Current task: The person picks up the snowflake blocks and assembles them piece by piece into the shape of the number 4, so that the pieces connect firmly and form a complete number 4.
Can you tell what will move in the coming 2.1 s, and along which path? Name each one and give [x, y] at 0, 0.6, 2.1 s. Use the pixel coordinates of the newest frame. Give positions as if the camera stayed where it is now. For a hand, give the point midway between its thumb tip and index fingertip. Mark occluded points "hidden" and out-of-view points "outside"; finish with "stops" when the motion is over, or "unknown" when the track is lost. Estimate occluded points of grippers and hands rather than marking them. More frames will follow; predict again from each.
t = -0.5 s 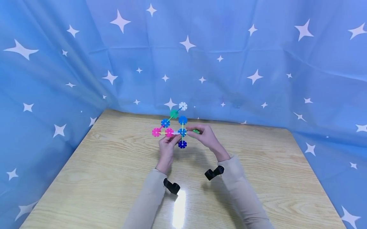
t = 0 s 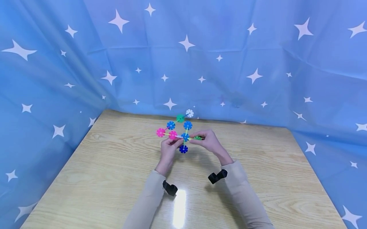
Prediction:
multicolored snowflake block number 4: [181, 132] [191, 141] [192, 150]
left hand: [187, 139] [178, 140] [172, 136]
right hand: [194, 139] [205, 146] [233, 140]

